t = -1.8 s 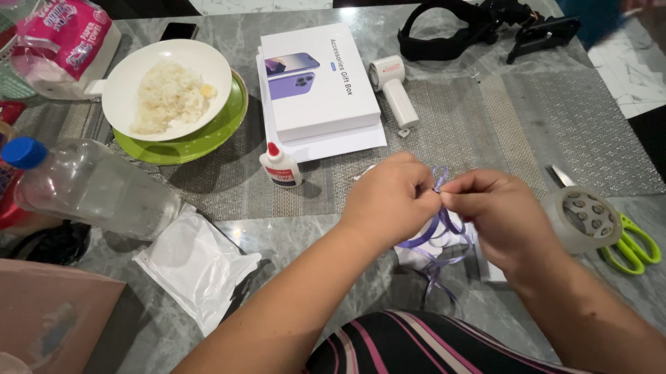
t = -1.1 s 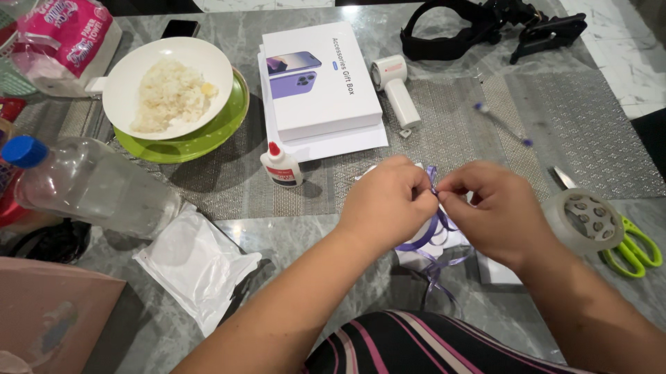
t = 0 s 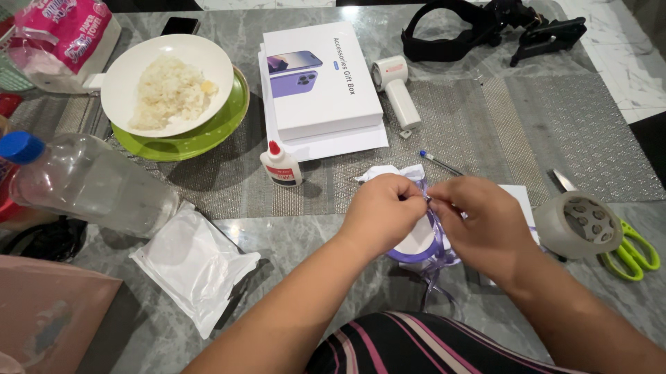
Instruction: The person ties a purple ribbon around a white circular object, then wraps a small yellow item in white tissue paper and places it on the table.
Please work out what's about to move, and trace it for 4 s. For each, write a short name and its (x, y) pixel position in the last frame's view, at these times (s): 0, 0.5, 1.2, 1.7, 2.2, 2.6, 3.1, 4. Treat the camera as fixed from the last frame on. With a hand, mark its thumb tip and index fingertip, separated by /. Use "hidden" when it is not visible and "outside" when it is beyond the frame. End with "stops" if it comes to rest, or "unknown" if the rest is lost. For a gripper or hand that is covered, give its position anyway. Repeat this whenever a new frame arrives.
white spool of purple ribbon: (413, 238) (415, 240) (411, 236) (409, 239) (408, 235) (407, 243) (406, 269) (467, 252)
left hand: (420, 203)/(418, 207) (426, 205)/(423, 212) (423, 205)/(418, 208) (425, 208)/(419, 206) (421, 199)/(417, 201) (418, 206)/(416, 212) (424, 235)/(416, 238) (465, 211)/(458, 215)
right hand: (434, 206)/(431, 192) (441, 202)/(439, 198) (434, 210)/(435, 200) (437, 213)/(438, 205) (434, 212)/(431, 194) (435, 219)/(438, 176) (432, 231)/(439, 197) (479, 216)/(472, 186)

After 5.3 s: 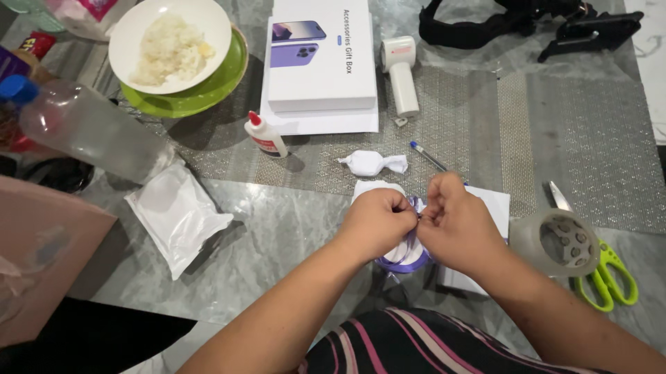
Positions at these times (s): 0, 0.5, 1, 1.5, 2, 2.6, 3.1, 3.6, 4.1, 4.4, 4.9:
white spool of purple ribbon: (403, 249) (403, 248) (423, 241) (436, 243) (427, 253) (383, 268) (381, 272) (398, 267) (397, 272) (399, 275) (394, 277)
left hand: (410, 216)/(408, 219) (409, 214)/(408, 215) (427, 207)/(424, 209) (444, 210)/(440, 213) (435, 218)/(431, 224) (388, 232)/(389, 241) (391, 240)/(392, 243) (410, 236)/(407, 238) (412, 237)/(403, 238) (413, 242)/(406, 243) (418, 255)/(408, 253)
right hand: (423, 221)/(433, 197) (420, 215)/(426, 191) (439, 214)/(436, 188) (452, 217)/(447, 204) (450, 226)/(453, 208) (405, 240)/(405, 234) (402, 238)/(401, 237) (426, 237)/(422, 225) (421, 234)/(417, 238) (421, 236)/(415, 241) (423, 244)/(422, 248)

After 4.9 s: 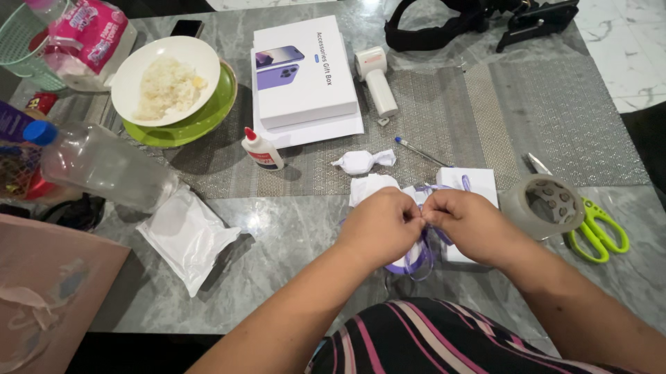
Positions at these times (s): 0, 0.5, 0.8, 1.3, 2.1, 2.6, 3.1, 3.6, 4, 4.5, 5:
white spool of purple ribbon: (403, 251) (409, 256) (412, 256) (415, 248) (418, 251) (426, 246) (410, 232) (420, 239) (413, 242) (413, 238) (399, 244)
left hand: (422, 224)/(412, 225) (421, 221)/(418, 224) (420, 224)/(419, 224) (425, 214)/(420, 216) (431, 216)/(427, 220) (435, 211)/(428, 216) (406, 202)/(407, 207) (434, 211)/(425, 213) (431, 211)/(421, 215) (421, 203)/(415, 204) (407, 213)/(405, 218)
right hand: (426, 218)/(426, 222) (428, 226)/(423, 222) (435, 222)/(430, 221) (451, 198)/(449, 198) (441, 222)/(440, 212) (460, 219)/(454, 206) (479, 217)/(475, 203) (451, 216)/(449, 206) (440, 211)/(432, 202) (437, 209)/(435, 200) (432, 208)/(428, 204)

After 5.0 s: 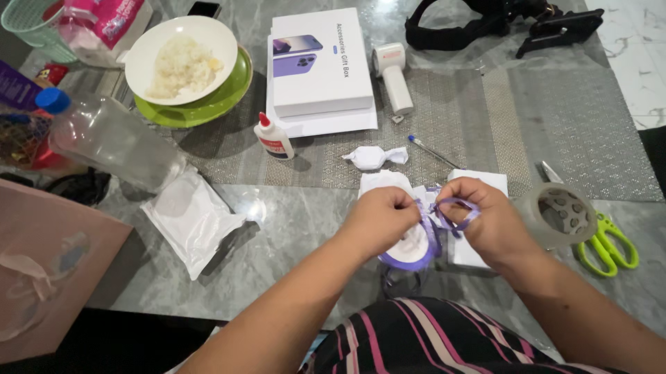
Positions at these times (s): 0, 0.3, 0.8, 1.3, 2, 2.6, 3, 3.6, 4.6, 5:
white spool of purple ribbon: (407, 243) (409, 247) (402, 241) (408, 243) (417, 252) (408, 257) (411, 257) (402, 252) stops
left hand: (417, 213)/(414, 218) (422, 220)/(416, 219) (411, 208)/(411, 214) (424, 215)/(411, 214) (426, 215)/(425, 219) (420, 225)/(417, 227) (423, 223)/(421, 225) (426, 232)/(420, 230) (426, 225)/(423, 225) (427, 228)/(425, 223)
right hand: (442, 210)/(438, 205) (432, 216)/(425, 210) (465, 202)/(453, 195) (530, 170)/(527, 159) (437, 224)/(435, 220) (437, 232)/(437, 235) (434, 228)/(432, 223) (441, 236)/(440, 232) (440, 235)/(435, 227) (441, 238)/(440, 226)

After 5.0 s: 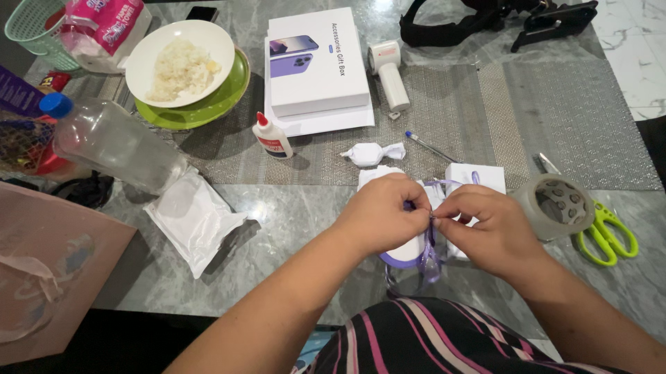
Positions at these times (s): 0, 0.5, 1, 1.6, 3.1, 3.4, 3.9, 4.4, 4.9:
white spool of purple ribbon: (405, 244) (403, 245) (405, 248) (406, 247) (424, 245) (416, 248) (418, 248) (421, 249) (431, 252)
left hand: (425, 217)/(423, 212) (425, 223)/(420, 219) (426, 225)/(421, 222) (427, 222)/(419, 222) (433, 205)/(431, 211) (435, 220)/(430, 219) (436, 221)/(425, 224) (438, 222)/(429, 223) (441, 217)/(440, 220)
right hand: (439, 227)/(438, 215) (443, 227)/(440, 218) (440, 229)/(435, 218) (442, 227)/(439, 220) (450, 213)/(450, 206) (449, 217)/(445, 212) (447, 224)/(448, 218) (467, 200)/(455, 199) (457, 228)/(453, 218)

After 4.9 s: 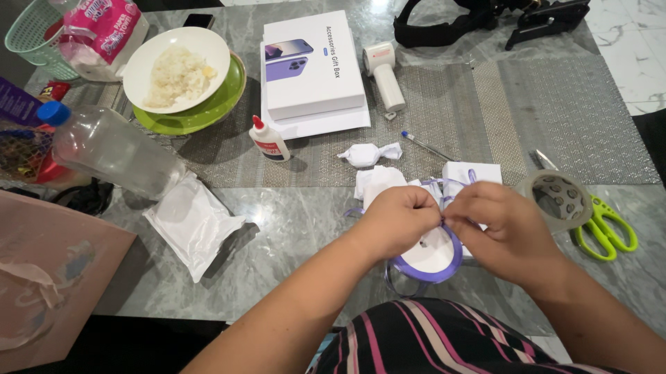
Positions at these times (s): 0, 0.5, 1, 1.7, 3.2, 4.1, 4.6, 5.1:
white spool of purple ribbon: (428, 251) (433, 247) (425, 244) (400, 223) (322, 196) (451, 189) (461, 187) (449, 193)
left hand: (438, 216)/(437, 219) (445, 211)/(441, 217) (436, 209)/(432, 215) (402, 199)/(407, 175) (321, 170)/(318, 164) (496, 157)/(482, 154) (503, 158)/(492, 156) (479, 165)/(468, 165)
right hand: (453, 226)/(449, 216) (449, 211)/(448, 203) (463, 203)/(456, 200) (515, 170)/(507, 168) (609, 139)/(603, 170) (531, 140)/(530, 170) (613, 107)/(602, 86) (519, 141)/(521, 150)

